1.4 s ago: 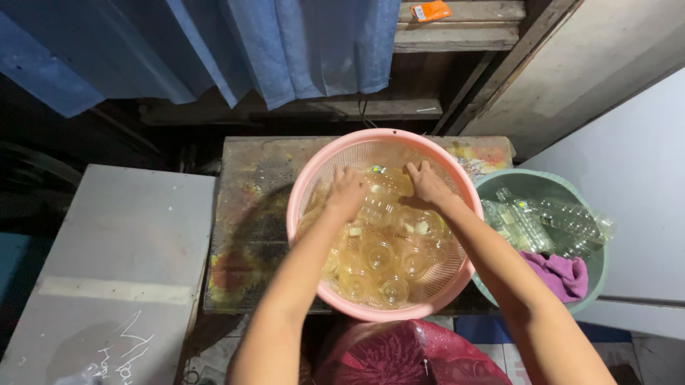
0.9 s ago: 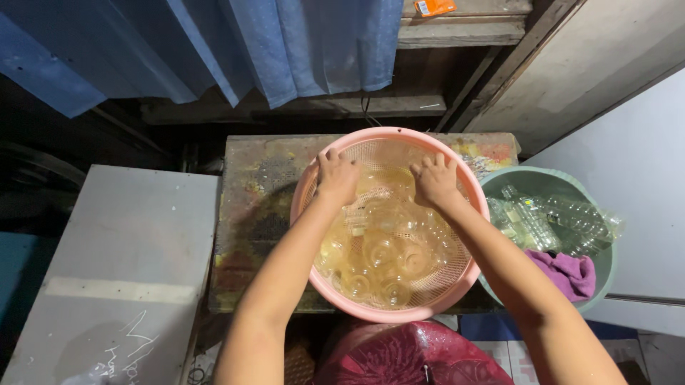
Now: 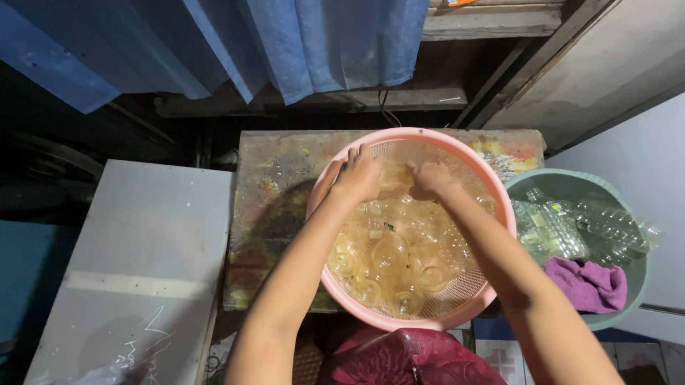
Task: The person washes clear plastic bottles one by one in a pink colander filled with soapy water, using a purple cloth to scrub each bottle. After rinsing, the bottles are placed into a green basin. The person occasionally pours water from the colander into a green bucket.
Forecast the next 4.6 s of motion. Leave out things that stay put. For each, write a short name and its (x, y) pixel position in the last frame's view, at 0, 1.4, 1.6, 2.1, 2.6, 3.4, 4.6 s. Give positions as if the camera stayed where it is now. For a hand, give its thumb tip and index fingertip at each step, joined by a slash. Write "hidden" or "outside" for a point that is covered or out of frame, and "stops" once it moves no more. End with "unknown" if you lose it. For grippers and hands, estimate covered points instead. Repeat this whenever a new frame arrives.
clear plastic bottle: (394, 182) (393, 209) (401, 215) (438, 201) (449, 197) hidden hidden
clear plastic bottle: (619, 229) (619, 229) (619, 229) (619, 229) (619, 229) (619, 229) (599, 223)
left hand: (370, 183)/(377, 165) (380, 183)/(381, 151) (364, 194)/(366, 171) (396, 234)/(407, 221) (402, 220)/(400, 197) (354, 202)/(360, 178) (380, 182)/(366, 154)
right hand: (414, 189)/(407, 164) (412, 201)/(412, 167) (409, 233)/(406, 196) (446, 217)/(452, 179) (463, 218)/(480, 183) (367, 171)/(378, 134) (504, 184)/(511, 177)

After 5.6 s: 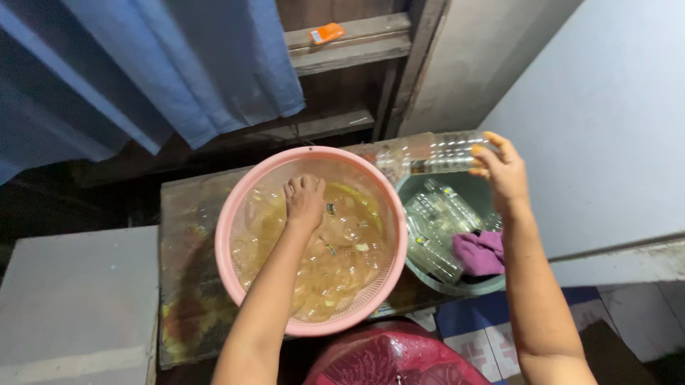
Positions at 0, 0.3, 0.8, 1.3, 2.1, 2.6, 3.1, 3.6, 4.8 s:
clear plastic bottle: (439, 153) (350, 171) (359, 205) hidden hidden hidden hidden hidden hidden
clear plastic bottle: (455, 209) (455, 209) (455, 209) (407, 173) (456, 178) (375, 215) (346, 222) hidden hidden
clear plastic bottle: hidden hidden hidden hidden hidden hidden (441, 230) (445, 225) (362, 229)
left hand: (320, 199)/(321, 180) (304, 215)/(315, 185) (322, 218)/(314, 192) (354, 257)/(360, 235) (316, 223)/(324, 215) (317, 211)/(323, 199) (318, 213)/(316, 194) (354, 235)/(355, 218) (352, 256)/(349, 236)
right hand: (479, 149)/(484, 132) (355, 176)/(367, 151) (353, 219)/(359, 188) (393, 166)/(396, 150) (499, 160)/(479, 175) (389, 180)/(394, 188) (343, 214)/(351, 197) (432, 229)/(438, 203) (358, 230)/(356, 204)

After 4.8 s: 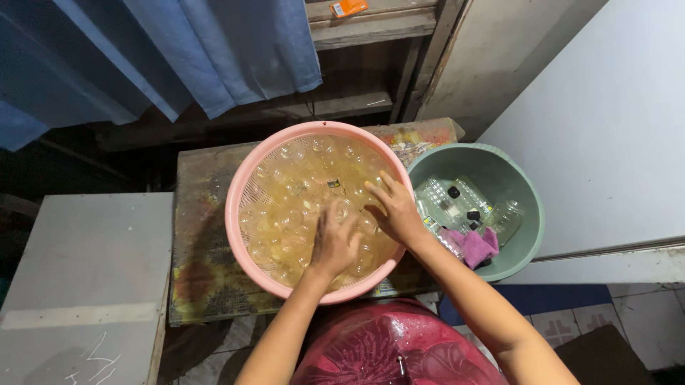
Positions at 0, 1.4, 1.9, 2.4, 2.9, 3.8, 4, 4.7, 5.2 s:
clear plastic bottle: (507, 219) (444, 193) (395, 196) (382, 184) (375, 164) hidden hidden hidden hidden
clear plastic bottle: hidden hidden hidden hidden hidden (449, 209) (455, 204) (462, 181) (354, 176)
left hand: (358, 235)/(356, 215) (393, 221)/(387, 192) (367, 221)/(353, 201) (358, 209)/(356, 207) (338, 247)/(336, 222) (346, 238)/(346, 223) (346, 242)/(345, 226) (403, 237)/(391, 201) (355, 217)/(320, 170)
right hand: (366, 210)/(366, 184) (500, 201)/(497, 174) (436, 204)/(443, 159) (393, 179)/(393, 154) (366, 177)/(387, 145) (430, 221)/(449, 194) (434, 222)/(452, 196) (458, 225)/(444, 179) (360, 203)/(374, 143)

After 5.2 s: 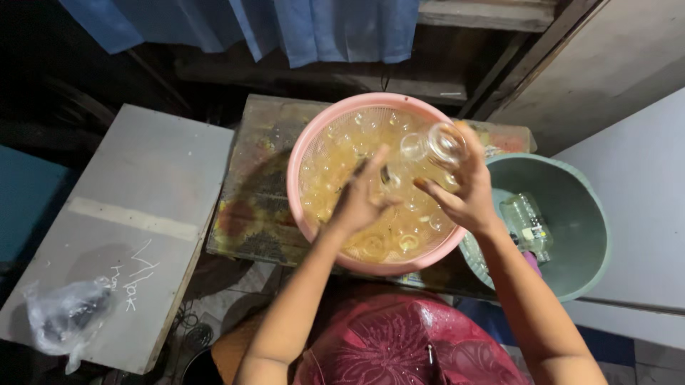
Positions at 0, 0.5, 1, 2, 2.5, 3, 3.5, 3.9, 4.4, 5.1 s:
clear plastic bottle: (423, 158) (398, 179) hidden hidden hidden hidden hidden hidden hidden hidden
clear plastic bottle: (486, 228) (479, 233) (474, 237) (385, 178) (390, 165) stops
clear plastic bottle: hidden hidden hidden hidden (474, 231) (460, 226) (543, 214) (538, 212) (477, 245) (477, 245)
clear bottle with label: (527, 225) (527, 225) (527, 225) (527, 225) (527, 225) (527, 225) (527, 225) (527, 225) (512, 225) (505, 201)
left hand: (405, 200)/(386, 145) (328, 203)/(331, 181) (360, 181)/(361, 167) (404, 237)/(396, 212) (389, 265)/(392, 237) (415, 243)/(420, 226) (428, 234)/(432, 216) (425, 239)/(430, 221) (409, 247)/(414, 232) (476, 214)/(454, 161)
right hand: (418, 187)/(454, 131) (404, 184)/(413, 144) (459, 249)/(486, 218) (388, 210)/(400, 171) (383, 200)/(388, 172) (441, 247)/(477, 220) (543, 211)/(568, 204) (541, 210)/(566, 205) (494, 240)/(533, 238) (573, 205)/(546, 212)

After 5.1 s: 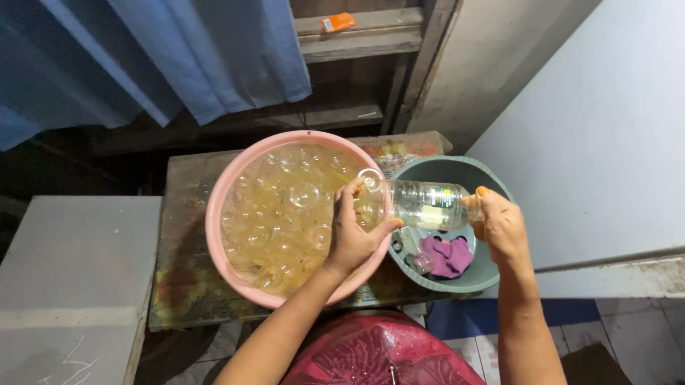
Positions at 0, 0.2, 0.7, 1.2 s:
clear bottle with label: (420, 204) (383, 199) (325, 149) (339, 130)
left hand: (400, 223)/(367, 179) (360, 209)/(333, 169) (315, 180)/(298, 143) (248, 201)/(235, 189)
right hand: (484, 192)/(465, 203) (442, 196)/(425, 207) (329, 174)/(337, 121) (334, 147)/(345, 116)

